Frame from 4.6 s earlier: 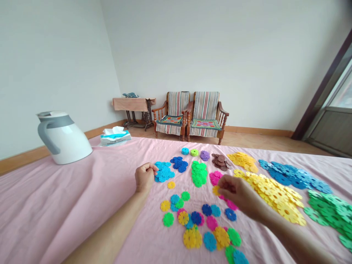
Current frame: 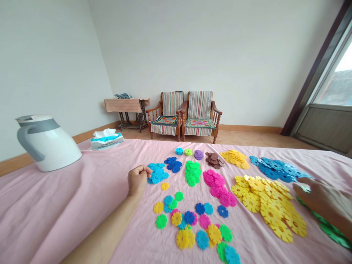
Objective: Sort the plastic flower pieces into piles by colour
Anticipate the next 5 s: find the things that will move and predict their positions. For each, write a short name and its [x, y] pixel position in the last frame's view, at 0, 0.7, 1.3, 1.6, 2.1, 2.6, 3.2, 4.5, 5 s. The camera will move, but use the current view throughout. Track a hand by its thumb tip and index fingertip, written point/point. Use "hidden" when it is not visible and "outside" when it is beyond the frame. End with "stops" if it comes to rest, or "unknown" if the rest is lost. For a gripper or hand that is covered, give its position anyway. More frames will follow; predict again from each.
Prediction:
pink flower piece: [205, 221] [205, 221] [205, 221] [205, 221] [201, 221] [224, 184] hidden hidden hidden
pink flower piece: [217, 227] [217, 227] [217, 227] [217, 227] [217, 227] [217, 227] [217, 227] [220, 187] hidden
right hand: [292, 183]/[292, 182] [270, 187]/[266, 181] unknown

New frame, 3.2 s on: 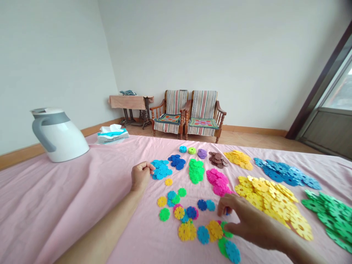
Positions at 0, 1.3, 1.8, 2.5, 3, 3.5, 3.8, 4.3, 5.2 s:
pink flower piece: [219, 223] [224, 186] hidden hidden hidden hidden hidden hidden hidden
pink flower piece: [196, 213] [196, 213] [197, 213] [227, 184] hidden hidden hidden hidden hidden
green flower piece: [182, 192] [182, 192] [182, 192] [182, 192] [182, 192] [182, 192] [184, 193] [196, 174] hidden
left hand: [149, 170]/[154, 169] [149, 170]/[155, 169] [149, 171]/[155, 170] [150, 170]/[155, 169] [149, 170]/[155, 170] [149, 171]/[155, 170] [149, 171]/[156, 171] [149, 171]/[156, 170] [154, 172]/[161, 174]
right hand: [230, 221]/[221, 215] [222, 187]/[219, 187] [199, 218]/[195, 213] [227, 182]/[226, 183] [219, 187]/[216, 187] [185, 196]/[179, 192] [186, 197]/[182, 194] [198, 174]/[196, 174] [209, 207]/[206, 207]

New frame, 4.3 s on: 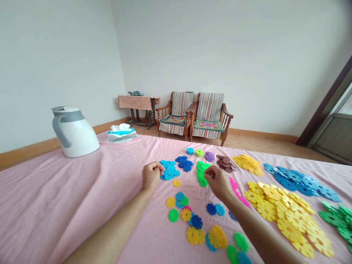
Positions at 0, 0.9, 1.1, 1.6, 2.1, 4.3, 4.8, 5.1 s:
dark blue flower piece: [211, 209] [211, 209] [211, 209] [209, 209] [192, 172] hidden hidden hidden
dark blue flower piece: [233, 216] [233, 216] [233, 216] [233, 216] [233, 216] [218, 210] [187, 157] hidden
left hand: [158, 170]/[164, 170] [163, 172]/[170, 174] [181, 182]/[189, 185] [213, 216]/[216, 209] [190, 173]/[192, 172] [219, 215]/[219, 215] [187, 158]/[187, 161] [183, 155]/[184, 155]
right hand: [207, 176]/[205, 176] [219, 211]/[216, 210] [222, 205]/[220, 206] [232, 207]/[233, 214] [234, 201]/[235, 209] [221, 213]/[223, 215] [227, 204]/[228, 210] [228, 206]/[229, 212]

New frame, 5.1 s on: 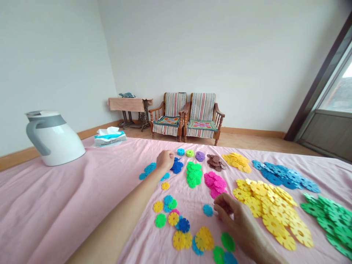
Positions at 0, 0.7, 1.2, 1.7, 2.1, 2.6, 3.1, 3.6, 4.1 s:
light blue flower piece: [168, 199] [168, 199] [168, 200] [159, 182] hidden hidden hidden hidden hidden
light blue flower piece: [167, 208] [167, 208] [167, 208] [167, 208] [167, 208] [167, 207] [153, 175] hidden hidden
light blue flower piece: [208, 210] [208, 210] [208, 210] [208, 210] [208, 210] [208, 210] [208, 210] [207, 212] [199, 216]
left hand: [173, 157]/[175, 157] [167, 174]/[167, 168] [169, 194]/[174, 193] [161, 177]/[165, 180] [159, 179]/[161, 182] [166, 214]/[168, 205] [154, 175]/[154, 174] [161, 178]/[164, 179] [178, 198]/[181, 200]
right hand: [216, 207]/[216, 213] [215, 210]/[214, 214] [215, 209]/[214, 214] [215, 210]/[214, 215] [215, 211]/[214, 216] [214, 211]/[214, 214] [214, 211]/[213, 214] [212, 216]/[205, 210] [208, 210]/[201, 201]

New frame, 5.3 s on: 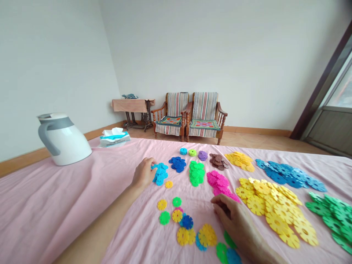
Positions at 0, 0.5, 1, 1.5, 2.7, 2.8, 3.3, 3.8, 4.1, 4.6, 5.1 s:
small yellow flower piece: [168, 184] [169, 183] [190, 193] [217, 192] hidden hidden hidden hidden hidden hidden hidden
dark blue flower piece: [187, 221] [187, 221] [187, 221] [187, 221] [187, 221] [188, 223] [202, 204] [183, 178] hidden hidden hidden
light blue flower piece: [182, 220] [182, 220] [182, 220] [182, 220] [182, 220] [182, 220] [182, 220] [182, 220] [182, 220] [183, 221] [201, 205]
small yellow flower piece: hidden hidden hidden hidden hidden hidden hidden hidden hidden [184, 237] [197, 211]
left hand: [155, 169]/[158, 165] [168, 186]/[171, 185] [188, 192]/[189, 191] [184, 181]/[185, 185] [167, 167]/[167, 170] [167, 167]/[167, 170] [184, 182]/[186, 184] [181, 177]/[183, 179] [170, 169]/[173, 166] [158, 164]/[160, 163] [157, 163]/[159, 163]
right hand: [216, 205]/[212, 207] [216, 206]/[212, 207] [213, 205]/[209, 205] [220, 193]/[221, 199] [194, 226]/[185, 219] [189, 232]/[182, 226] [204, 205]/[202, 205] [205, 203]/[203, 201] [203, 207]/[199, 210] [186, 228]/[182, 226] [200, 206]/[201, 215]

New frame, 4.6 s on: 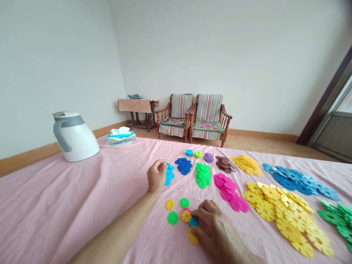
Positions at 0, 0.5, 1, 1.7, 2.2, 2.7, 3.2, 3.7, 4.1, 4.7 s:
light blue flower piece: [194, 221] [211, 206] [222, 207] [212, 210] [210, 210] [168, 166] hidden hidden hidden hidden
small yellow flower piece: [194, 237] [207, 212] [214, 207] stops
light blue flower piece: [211, 244] [211, 244] [211, 244] [211, 244] [211, 244] [211, 244] [211, 244] [212, 232] [183, 177] [166, 169]
left hand: [166, 164]/[167, 163] [165, 163]/[167, 163] [166, 163]/[168, 163] [208, 201]/[207, 200] [211, 208]/[209, 208] [169, 166]/[169, 165] outside/[210, 235] [218, 245]/[214, 229] [183, 176]/[182, 177] [168, 166]/[170, 164]
right hand: [196, 228]/[191, 226] [209, 207]/[209, 216] [221, 208]/[219, 210] [217, 211]/[216, 211] [215, 212]/[213, 211] [222, 202]/[219, 202] [221, 201]/[218, 203] stops

